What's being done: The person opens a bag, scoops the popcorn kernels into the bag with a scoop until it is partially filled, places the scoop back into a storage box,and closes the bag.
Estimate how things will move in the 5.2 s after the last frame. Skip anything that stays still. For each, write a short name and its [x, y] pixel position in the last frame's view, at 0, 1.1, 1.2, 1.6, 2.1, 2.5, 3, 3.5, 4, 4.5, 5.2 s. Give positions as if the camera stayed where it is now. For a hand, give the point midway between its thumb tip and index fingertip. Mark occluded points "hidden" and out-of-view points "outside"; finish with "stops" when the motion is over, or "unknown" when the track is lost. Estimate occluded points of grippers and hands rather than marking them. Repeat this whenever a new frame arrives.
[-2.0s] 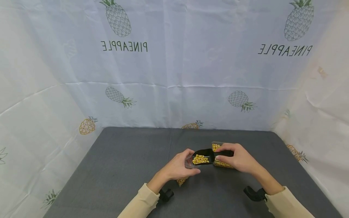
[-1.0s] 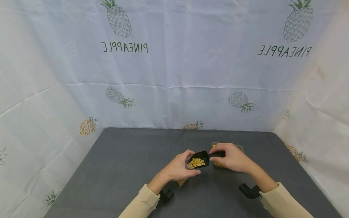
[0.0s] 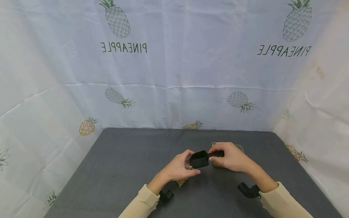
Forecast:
black plastic scoop: [204, 158] [213, 158] [214, 158] [221, 157] [229, 157] [234, 157] [240, 156] [245, 156] [243, 154] [240, 153] [234, 153]
right hand: [209, 159] [220, 160] [221, 159] [229, 159] [237, 159] [242, 158] [247, 158] [252, 158] [251, 156] [248, 156] [239, 156]

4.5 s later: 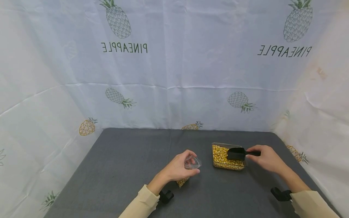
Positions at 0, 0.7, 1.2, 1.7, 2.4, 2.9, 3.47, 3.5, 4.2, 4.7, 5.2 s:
black plastic scoop: [240, 154] [234, 154] [231, 154] [230, 154] [230, 154] [232, 154] [232, 153] [231, 151] [231, 151] [228, 149] [224, 150]
right hand: [248, 156] [239, 157] [236, 157] [234, 157] [235, 156] [237, 157] [240, 157] [240, 157] [239, 154] [236, 152] [232, 152]

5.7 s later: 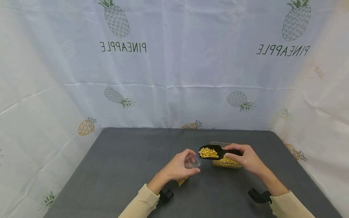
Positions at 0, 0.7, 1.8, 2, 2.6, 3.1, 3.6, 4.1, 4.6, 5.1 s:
black plastic scoop: [218, 152] [212, 156] [209, 156] [209, 157] [208, 157] [205, 158] stops
right hand: [226, 154] [219, 157] [216, 157] [216, 157] [214, 157] [212, 157] stops

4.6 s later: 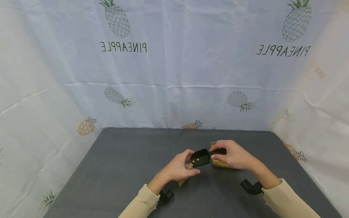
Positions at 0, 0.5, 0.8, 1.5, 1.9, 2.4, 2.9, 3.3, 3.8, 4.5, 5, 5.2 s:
black plastic scoop: [205, 156] [205, 156] [205, 157] [217, 155] [225, 153] [232, 151] [239, 151] [244, 153] [244, 154] [237, 156] [234, 156] [234, 156]
right hand: [211, 158] [210, 158] [211, 158] [225, 156] [233, 153] [240, 151] [247, 153] [251, 154] [250, 155] [245, 158] [240, 158] [239, 158]

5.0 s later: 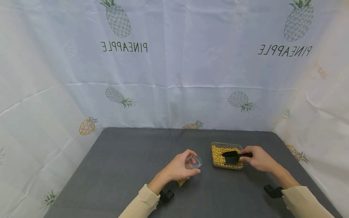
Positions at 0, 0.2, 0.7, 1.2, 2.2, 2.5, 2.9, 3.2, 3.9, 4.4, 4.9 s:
black plastic scoop: [235, 156] [234, 156] [233, 156] [232, 156] [231, 156] [230, 155] [232, 155] [234, 154] [236, 153] [232, 152] [227, 151]
right hand: [241, 159] [240, 159] [238, 159] [237, 158] [234, 157] [235, 157] [238, 157] [240, 156] [243, 155] [239, 154] [234, 152]

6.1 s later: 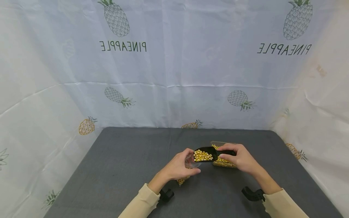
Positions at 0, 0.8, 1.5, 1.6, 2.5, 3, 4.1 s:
black plastic scoop: [212, 154] [210, 156] [208, 156] [208, 156] [205, 156] [206, 155] [221, 155]
right hand: [219, 154] [217, 156] [214, 155] [214, 155] [212, 155] [212, 155] [229, 156]

